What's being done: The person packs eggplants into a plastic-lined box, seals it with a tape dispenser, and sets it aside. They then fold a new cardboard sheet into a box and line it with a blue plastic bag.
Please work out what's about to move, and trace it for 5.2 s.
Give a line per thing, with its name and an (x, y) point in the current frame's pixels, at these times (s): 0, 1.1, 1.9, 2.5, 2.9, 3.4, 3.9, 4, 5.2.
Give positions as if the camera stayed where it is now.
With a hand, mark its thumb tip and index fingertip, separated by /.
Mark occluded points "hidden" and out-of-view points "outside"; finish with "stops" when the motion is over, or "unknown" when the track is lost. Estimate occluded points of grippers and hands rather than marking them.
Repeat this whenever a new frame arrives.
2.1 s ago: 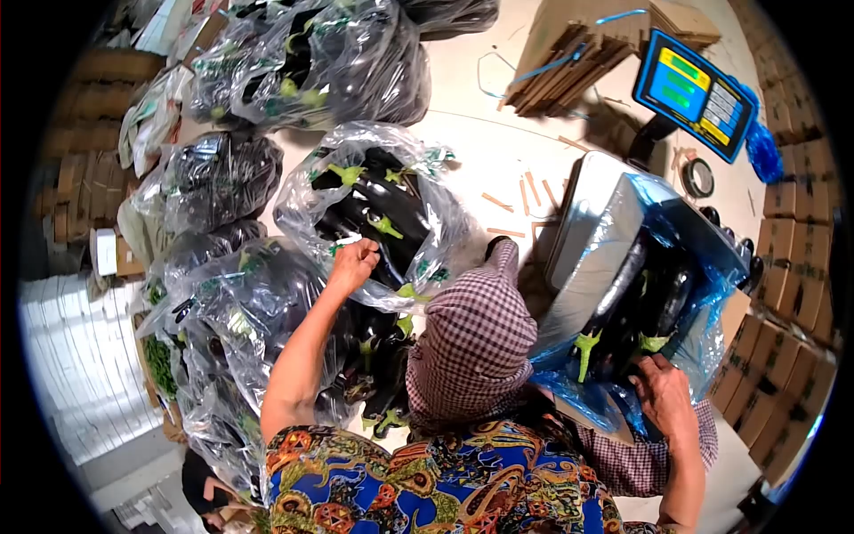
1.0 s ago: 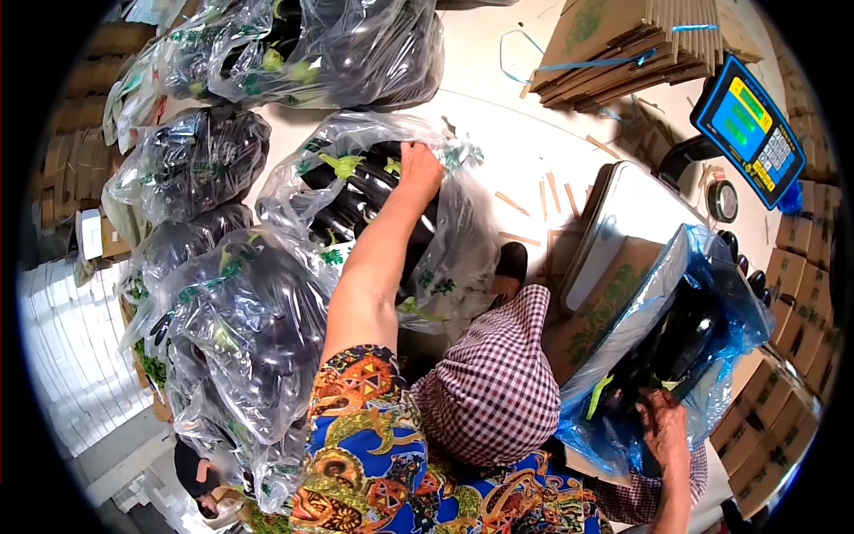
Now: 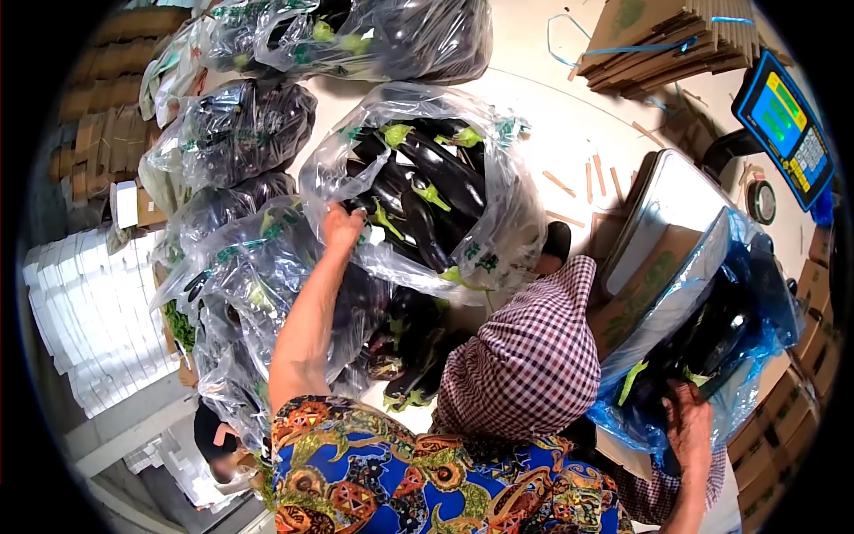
large eggplant with tan scars: (363, 208) (390, 214) (768, 424) (762, 439) (743, 438) (726, 362) (710, 360) (709, 361) (694, 366)
plump dark purple eggplant: (719, 339) (719, 339) (719, 339) (719, 339) (719, 339) (719, 339) (719, 339) (719, 339) (719, 365)
left hand: (359, 211)/(340, 203) (386, 219)/(388, 216) (596, 510)/(639, 514) (681, 510)/(723, 432) (695, 500)/(715, 426) (688, 370)/(705, 415) (675, 371)/(690, 385) (673, 375)/(686, 385) (674, 419)/(675, 342)
right hand: (669, 405)/(674, 382) (678, 411)/(683, 398) (781, 432)/(783, 382) (760, 485)/(787, 429) (748, 482)/(777, 414) (724, 409)/(734, 388) (701, 377)/(719, 366) (701, 368)/(718, 360) (723, 348)/(769, 310)

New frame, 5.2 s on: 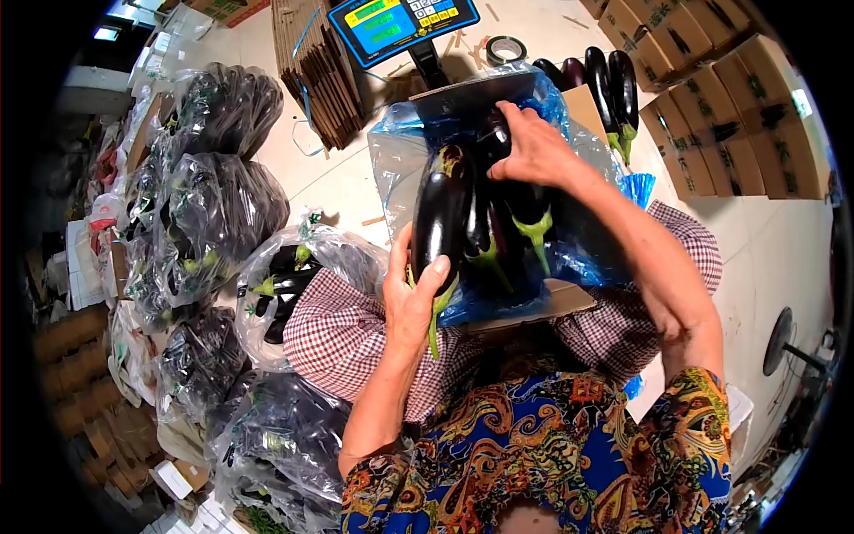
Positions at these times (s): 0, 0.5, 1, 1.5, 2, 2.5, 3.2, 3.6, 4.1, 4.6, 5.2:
large eggplant with tan scars: (442, 216) (474, 189) (466, 189) (499, 176) (501, 182) (529, 188) stops
plump dark purple eggplant: (519, 180) (595, 211) (611, 222) (614, 205) (615, 201) (619, 174) (569, 152) (273, 160) (310, 304) hidden hidden
left hand: (445, 259)/(420, 224) (485, 209)/(455, 193) (540, 226)/(489, 175) (531, 223)/(475, 176) (526, 222)/(476, 171) (547, 215)/(510, 163) (582, 228)/(530, 130) (289, 220)/(233, 156) (313, 331)/(298, 296) (337, 186)/(329, 153) (391, 96)/(398, 98)
right hand: (495, 172)/(502, 102) (607, 205)/(568, 138) (633, 219)/(589, 144) (638, 210)/(599, 125) (636, 212)/(601, 121) (646, 179)/(609, 92) (609, 175)/(577, 76) (604, 139)/(587, 121) (571, 134)/(563, 116) (544, 110)/(551, 67) (564, 97)/(569, 97)

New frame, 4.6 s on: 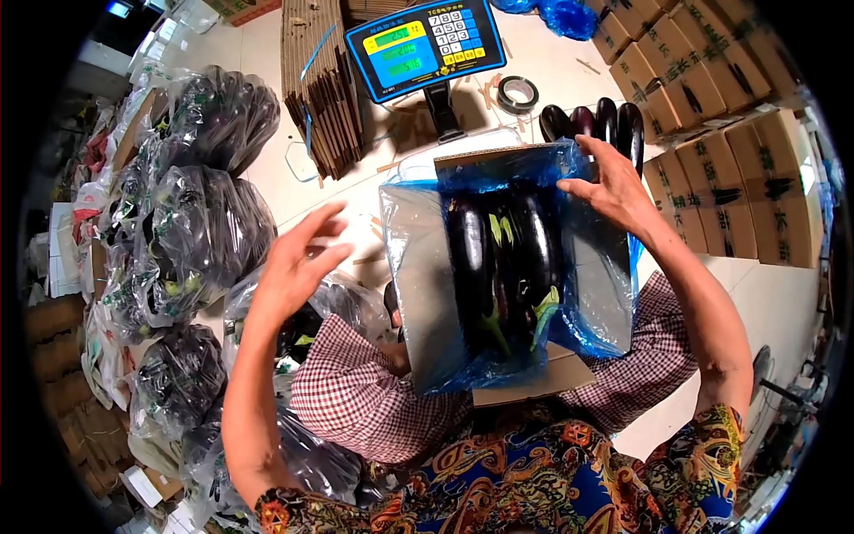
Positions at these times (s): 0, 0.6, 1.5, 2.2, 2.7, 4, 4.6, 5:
blue plastic liner bag: (507, 267) (515, 264) (502, 284) (517, 270) (515, 276) (474, 298) (452, 296) (462, 289)
left hand: (349, 249)/(338, 205) (416, 153)/(423, 155) (410, 283)/(394, 293) (502, 341)/(501, 312) (448, 377)/(454, 369) (231, 324)/(237, 309) (309, 354)/(288, 356) (332, 359)/(298, 370)
right hand: (568, 181)/(580, 134) (599, 181)/(601, 178) (586, 315)/(593, 300) (598, 320)/(608, 272) (605, 367)/(612, 355) (517, 358)/(511, 337) (480, 345)/(480, 331) (483, 358)/(480, 341)

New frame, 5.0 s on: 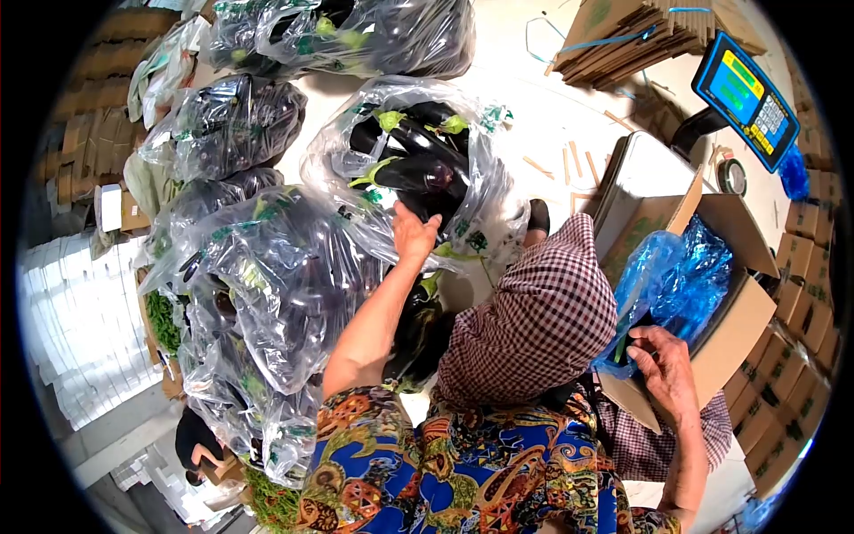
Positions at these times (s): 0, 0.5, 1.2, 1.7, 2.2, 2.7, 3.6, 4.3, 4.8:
slender eggplant with long stem: (419, 210) (437, 212) (537, 217) (680, 361) (683, 333) (706, 345) (675, 339) (677, 325) (672, 308)
blue plastic liner bag: (664, 287) (662, 292) (662, 304) (677, 307) (721, 339) (722, 339) (674, 304) (697, 329) (687, 317)
left hand: (438, 220)/(391, 202) (434, 218)/(442, 186) (516, 225)/(523, 168) (681, 385)/(684, 317) (660, 362)/(690, 298) (669, 362)/(723, 318) (653, 350)/(685, 316) (671, 320)/(690, 302) (689, 245)/(686, 236)
right hand: (634, 351)/(637, 335) (668, 324)/(679, 293) (732, 422)/(736, 417) (706, 325)/(710, 313) (728, 341)/(739, 333) (738, 339)/(718, 313) (648, 394)/(646, 386) (724, 330)/(727, 325) (735, 314)/(745, 301)

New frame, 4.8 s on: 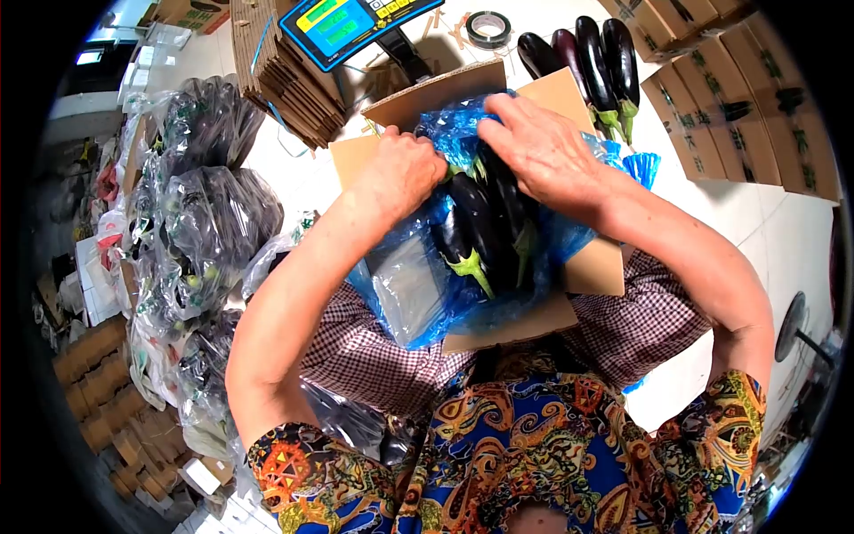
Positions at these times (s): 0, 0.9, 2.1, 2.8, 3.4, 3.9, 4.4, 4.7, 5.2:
slender eggplant with long stem: (478, 220) (487, 214) (453, 230) (453, 230) (453, 230) (453, 230) (453, 230) hidden hidden
blue plastic liner bag: (480, 218) (484, 200) (438, 207) (456, 207) (449, 220) (452, 214) (449, 224) (463, 224) (469, 227)
left hand: (423, 170)/(419, 165) (457, 165)/(449, 165) (439, 218)/(427, 205) (452, 258)/(459, 249) (439, 198)/(422, 162) (411, 175)/(404, 178) (403, 173)/(400, 174) (469, 260)/(479, 249) (383, 263)/(377, 215)
right hand: (515, 151)/(496, 134) (458, 66)/(448, 64) (508, 147)/(512, 126) (508, 233)/(500, 230) (517, 249)/(504, 243) (455, 177)/(450, 169) (412, 154)/(412, 156) (457, 194)/(446, 160) (497, 219)/(454, 189)

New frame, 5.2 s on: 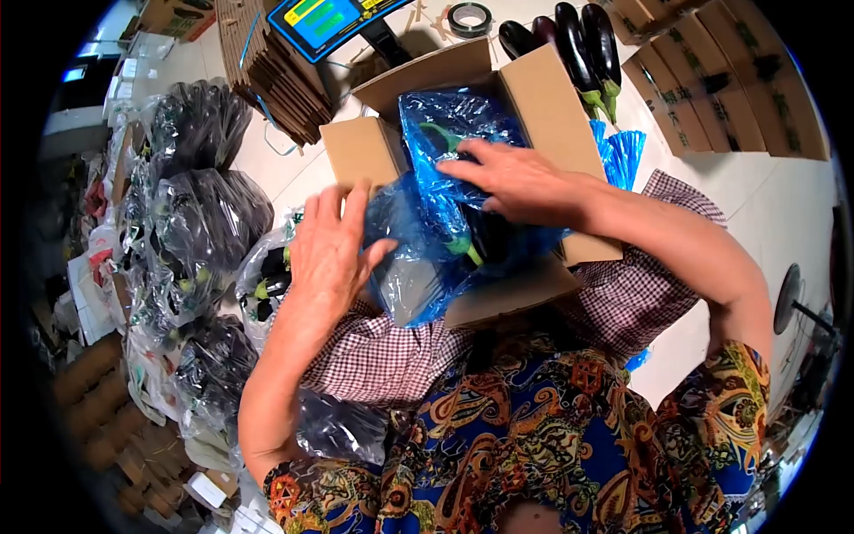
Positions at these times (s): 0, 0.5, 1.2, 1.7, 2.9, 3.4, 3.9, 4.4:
blue plastic liner bag: (460, 200) (460, 199) (472, 185) (474, 188) (473, 187) (472, 184) (469, 175) (470, 165)
left hand: (377, 239)/(370, 190) (469, 197)/(460, 162) (503, 215)/(495, 218) (462, 222)/(484, 186) (452, 215)/(471, 188) (431, 231)/(448, 210) (509, 222)/(512, 209) (527, 230)/(530, 201)
right hand: (487, 191)/(444, 163) (523, 228)/(506, 213) (515, 232)/(509, 219) (524, 241)/(516, 233) (525, 236)/(513, 229) (530, 209)/(518, 204) (480, 179)/(475, 177) (472, 215)/(464, 207)

